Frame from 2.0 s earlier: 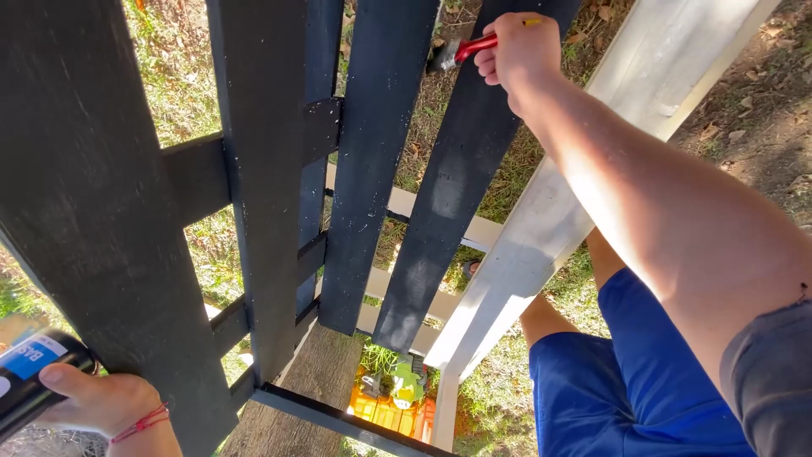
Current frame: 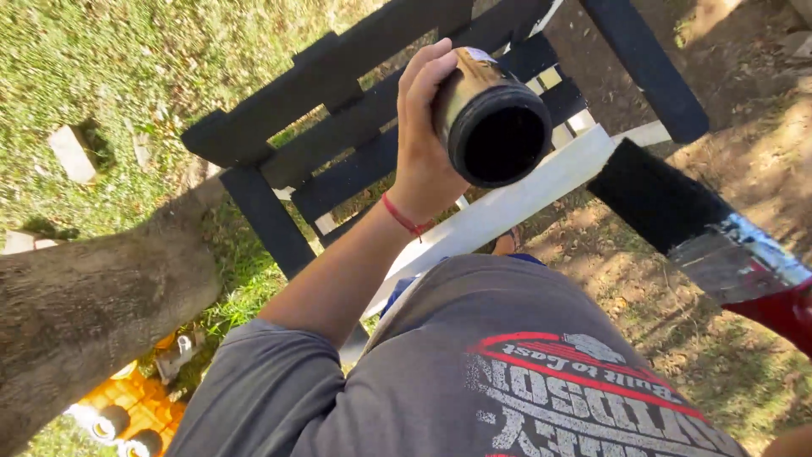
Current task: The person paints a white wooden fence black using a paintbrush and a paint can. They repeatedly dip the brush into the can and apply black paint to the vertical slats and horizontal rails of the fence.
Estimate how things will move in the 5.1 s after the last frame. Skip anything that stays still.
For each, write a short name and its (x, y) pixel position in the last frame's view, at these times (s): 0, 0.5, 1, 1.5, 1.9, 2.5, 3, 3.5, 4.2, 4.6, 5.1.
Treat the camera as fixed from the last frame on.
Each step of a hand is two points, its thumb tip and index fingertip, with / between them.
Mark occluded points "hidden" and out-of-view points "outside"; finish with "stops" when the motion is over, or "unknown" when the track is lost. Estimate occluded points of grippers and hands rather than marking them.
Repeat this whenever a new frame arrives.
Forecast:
black paint can: (488, 114) (507, 183) (501, 219) (526, 233) (545, 240) (568, 223) (556, 181) (558, 152) outside outside outside
red-handled paintbrush: hidden hidden (572, 324) (592, 350) (595, 349) (654, 328) (720, 250) (786, 243) (663, 101) (576, 88) (562, 84)
left hand: (508, 128)/(450, 65) (491, 181)/(444, 127) (470, 188)/(439, 169) (493, 206)/(470, 181) (498, 209)/(497, 185) (535, 198)/(534, 170) (532, 182)/(526, 133) (541, 171)/(526, 98) (493, 1)/outside outside outside

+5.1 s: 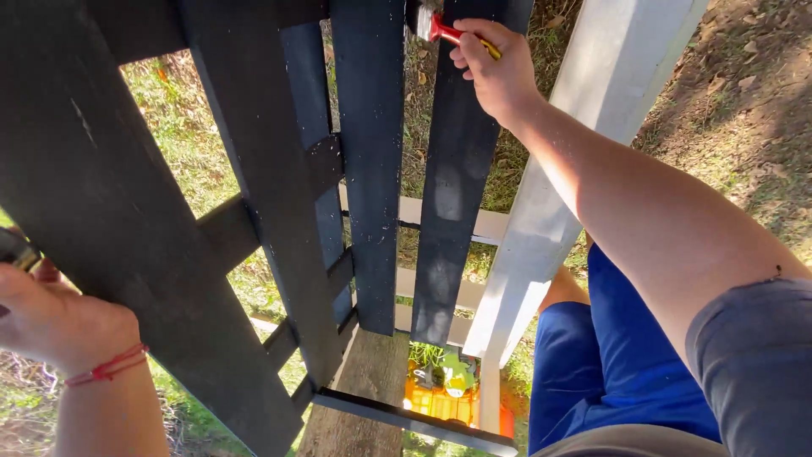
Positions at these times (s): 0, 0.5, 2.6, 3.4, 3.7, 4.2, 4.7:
black paint can: (13, 254) outside (0, 260) (4, 256) (2, 255) (2, 253) outside
red-handled paintbrush: (448, 33) (455, 5) hidden (441, 23) (437, 38) (452, 53) (452, 41)
left hand: outside/(11, 258) outside outside (7, 266)/outside (14, 264)/outside (32, 258)/outside (10, 259)/(29, 265)
right hand: (467, 36)/(458, 23) (468, 20)/(460, 9) outside/(458, 19) (460, 27)/(448, 16) (455, 46)/(445, 37) (469, 53)/(459, 46) (462, 59)/(456, 41)

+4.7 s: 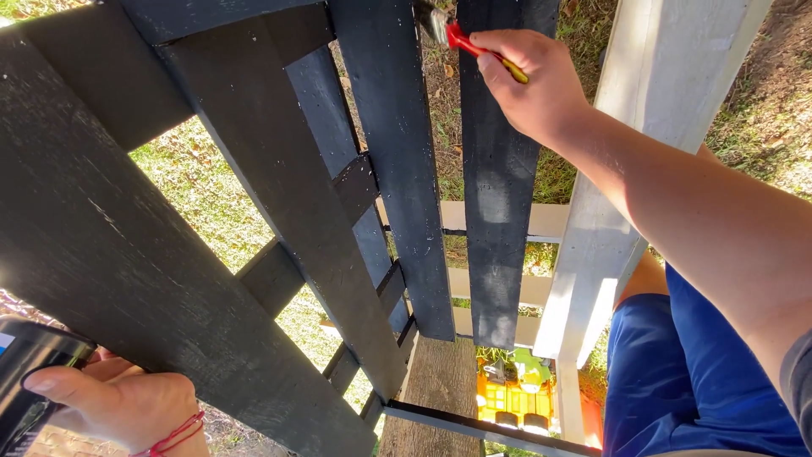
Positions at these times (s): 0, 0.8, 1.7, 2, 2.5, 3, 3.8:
black paint can: (35, 371) (31, 370) (44, 364) (40, 366) (48, 363) stops
red-handled paintbrush: (464, 42) outside (465, 41) (453, 94) (467, 90) (480, 90) (470, 104)
left hand: (53, 372)/(85, 358) (49, 372)/(89, 355) (60, 371)/(13, 345) (63, 375)/(6, 346) (69, 372)/(17, 327) (67, 371)/(22, 338) (68, 372)/(50, 334)
right hand: (479, 59)/(469, 41) outside/(501, 23) (482, 56)/(471, 43) (468, 82)/(455, 93) (483, 96)/(471, 87) (498, 107)/(493, 85) (489, 107)/(479, 97)

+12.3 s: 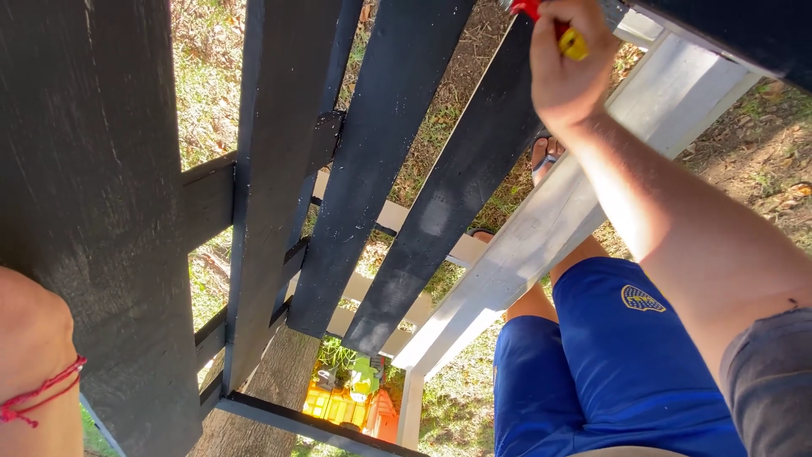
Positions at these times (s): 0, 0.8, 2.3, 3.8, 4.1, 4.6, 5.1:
red-handled paintbrush: (529, 9) (588, 189) outside hidden hidden outside outside
right hand: (545, 19)/(542, 32) (612, 185)/(614, 198) outside unknown

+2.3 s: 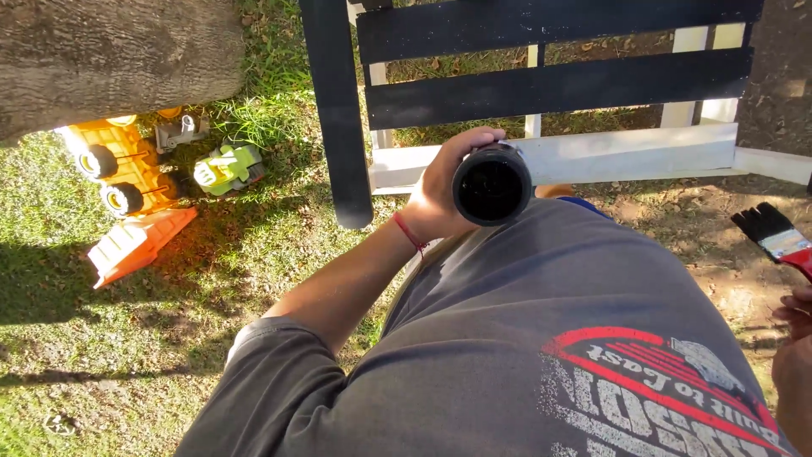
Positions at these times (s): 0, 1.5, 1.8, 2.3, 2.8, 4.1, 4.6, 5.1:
black paint can: (492, 182) outside outside outside outside outside (805, 98) (399, 35)
red-handled paintbrush: (797, 256) hidden hidden outside outside outside outside outside
left hand: (508, 215)/(490, 139) outside outside outside outside outside (793, 95)/outside (453, 61)/outside

